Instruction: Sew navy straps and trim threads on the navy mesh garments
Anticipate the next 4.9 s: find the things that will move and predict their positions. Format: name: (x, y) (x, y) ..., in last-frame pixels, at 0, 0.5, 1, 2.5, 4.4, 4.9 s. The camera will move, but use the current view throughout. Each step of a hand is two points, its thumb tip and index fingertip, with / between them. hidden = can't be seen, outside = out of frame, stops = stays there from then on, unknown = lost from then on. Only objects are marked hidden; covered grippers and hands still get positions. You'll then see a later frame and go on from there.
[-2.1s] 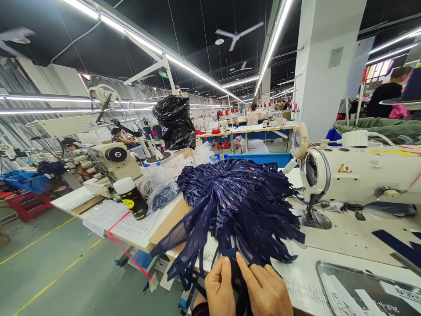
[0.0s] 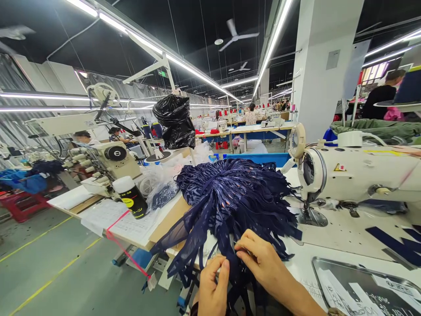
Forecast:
navy mesh garment with straps: (226, 246) (225, 244) (225, 243) (235, 252) (187, 253) (195, 241)
left hand: (227, 262)/(230, 271) (237, 264)/(235, 289) (223, 250)/(225, 265) (246, 281)/(253, 286) (173, 286)/(175, 294) (184, 304)/(181, 292)
right hand: (241, 250)/(235, 257) (240, 281)/(239, 298) (245, 242)/(250, 255) (256, 276)/(255, 274) unknown

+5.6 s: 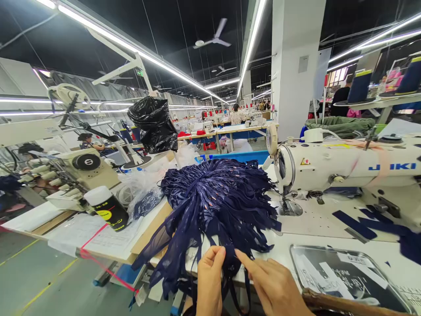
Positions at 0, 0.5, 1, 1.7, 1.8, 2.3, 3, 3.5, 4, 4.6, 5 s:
left hand: (226, 248)/(228, 256) (222, 249)/(222, 257) (226, 250)/(227, 259) (224, 253)/(226, 261) (223, 253)/(225, 260) (223, 254)/(226, 262) (222, 253)/(223, 262) (222, 254)/(224, 265) (223, 257)/(225, 260) (225, 258)/(229, 263) (226, 258)/(230, 271)
right hand: (256, 274)/(239, 253) (247, 273)/(232, 251) (245, 275)/(228, 251) (240, 275)/(225, 253) (240, 277)/(224, 254) (238, 278)/(225, 253) (234, 275)/(222, 256) (234, 273)/(222, 257) (236, 269)/(225, 250) (238, 273)/(229, 248) (238, 272)/(229, 248)

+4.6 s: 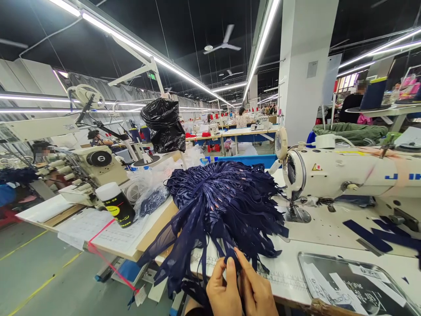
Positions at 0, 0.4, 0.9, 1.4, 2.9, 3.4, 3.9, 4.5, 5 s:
navy mesh garment with straps: (228, 247) (228, 247) (224, 247) (225, 247) (222, 249) (221, 246) stops
left hand: (232, 259)/(235, 265) (234, 260)/(236, 273) (224, 259)/(227, 268) (232, 263)/(232, 263) (235, 271)/(241, 285) (253, 283)/(245, 301) (218, 260)/(222, 267) (222, 261)/(222, 264) (221, 262)/(223, 266)
right hand: (245, 276)/(237, 250) (246, 275)/(237, 250) (286, 238)/(270, 235) (247, 275)/(233, 253) (242, 267)/(231, 261) unknown

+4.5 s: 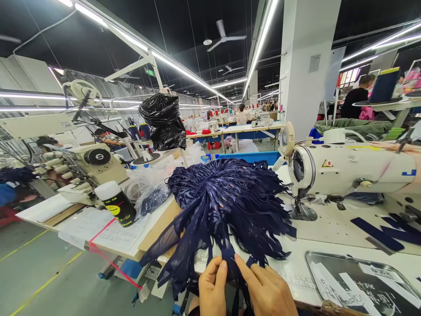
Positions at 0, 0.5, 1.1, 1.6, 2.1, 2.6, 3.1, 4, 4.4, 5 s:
left hand: (228, 262)/(228, 265) (227, 263)/(228, 266) (227, 263)/(229, 267) (234, 262)/(235, 269) (226, 257)/(226, 272) (227, 256)/(225, 275) (227, 258)/(227, 281) (239, 258)/(243, 281) (225, 250)/(224, 270) (237, 260)/(241, 266)
right hand: (250, 277)/(235, 256) (250, 278)/(235, 257) (250, 279)/(236, 256) (250, 271)/(237, 252) (250, 274)/(234, 258) (251, 277)/(235, 258) (251, 278)/(236, 260) (282, 260)/(267, 253) (267, 274)/(257, 259) (243, 252)/(246, 266)

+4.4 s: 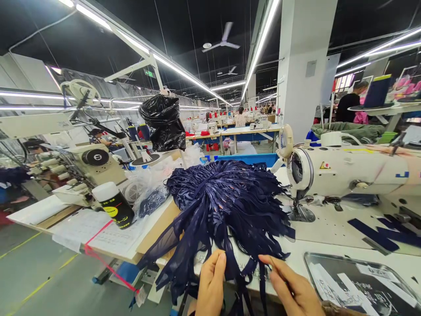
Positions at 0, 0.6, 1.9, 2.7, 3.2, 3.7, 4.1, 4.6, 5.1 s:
navy mesh garment with straps: (226, 248) (230, 248) (228, 248) (224, 246) (209, 241) (187, 247) stops
left hand: (225, 251)/(224, 272) (238, 261)/(241, 267) (235, 259)/(236, 271) (236, 263)/(237, 276) (211, 257)/(214, 260) (228, 256)/(229, 259) (230, 255)/(230, 256) stops
right hand: (268, 275)/(257, 260) (243, 253)/(247, 267) (252, 257)/(256, 272) (251, 270)/(245, 281) (272, 247)/(269, 254) (255, 262)/(237, 251) (257, 267)/(236, 250) (250, 267)/(235, 249) (247, 267)/(235, 248)

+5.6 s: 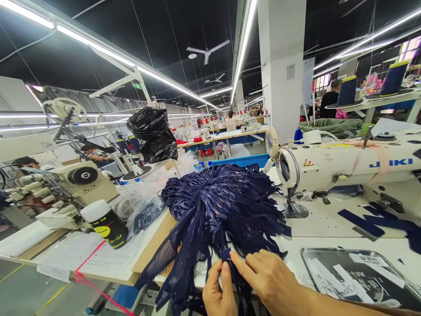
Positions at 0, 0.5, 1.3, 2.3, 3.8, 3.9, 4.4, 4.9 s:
navy mesh garment with straps: (223, 249) (221, 251) (222, 252) (222, 254) (224, 255) (224, 255) (231, 255) (233, 254)
left hand: (227, 263)/(228, 263) (222, 263)/(228, 272) (224, 267)/(229, 275) (224, 269)/(231, 272) (226, 266)/(231, 268) (222, 269)/(222, 266) (243, 274)/(248, 278) (250, 275)/(255, 278)
right hand: (245, 272)/(232, 256) (242, 277)/(228, 256) (262, 228)/(250, 227) (240, 263)/(234, 273) (235, 267)/(234, 265) (236, 262)/(238, 268) (261, 269)/(253, 263) (254, 273)/(251, 269)

